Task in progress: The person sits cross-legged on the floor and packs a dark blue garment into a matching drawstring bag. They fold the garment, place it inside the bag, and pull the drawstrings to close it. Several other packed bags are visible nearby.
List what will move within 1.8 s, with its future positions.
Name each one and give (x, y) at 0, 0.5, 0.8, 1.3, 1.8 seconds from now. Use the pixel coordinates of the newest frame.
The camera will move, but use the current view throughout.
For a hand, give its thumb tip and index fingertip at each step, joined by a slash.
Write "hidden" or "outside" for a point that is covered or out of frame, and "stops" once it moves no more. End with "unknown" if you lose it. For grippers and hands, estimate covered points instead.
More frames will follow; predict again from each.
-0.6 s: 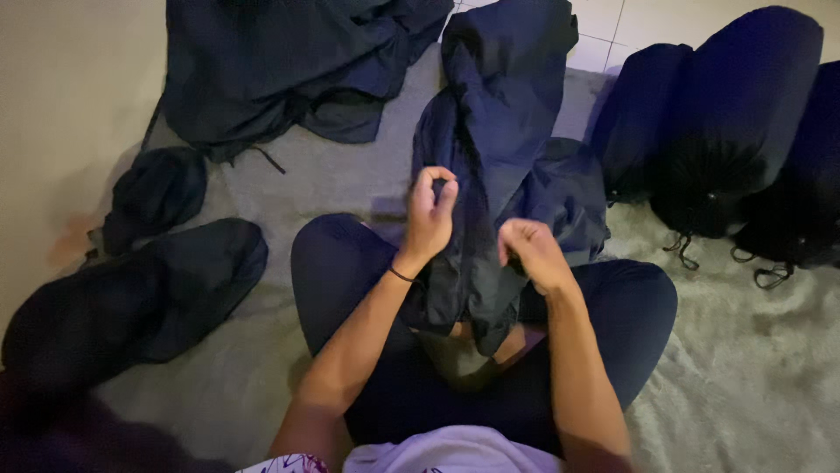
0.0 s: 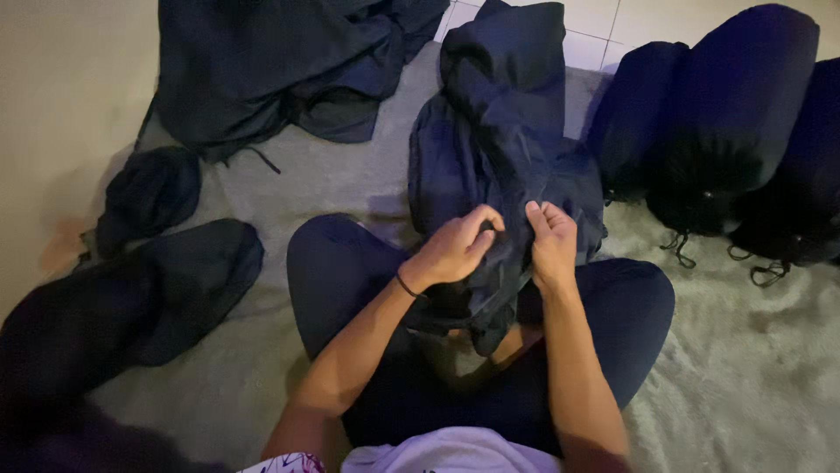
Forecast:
left hand: (488, 233)/(495, 225) (473, 200)/(469, 198) (495, 234)/(496, 225) (486, 251)/(477, 252) (480, 193)/(471, 213)
right hand: (530, 204)/(531, 224) (459, 263)/(469, 272) (510, 211)/(523, 201) (555, 200)/(547, 207) (507, 206)/(497, 219)

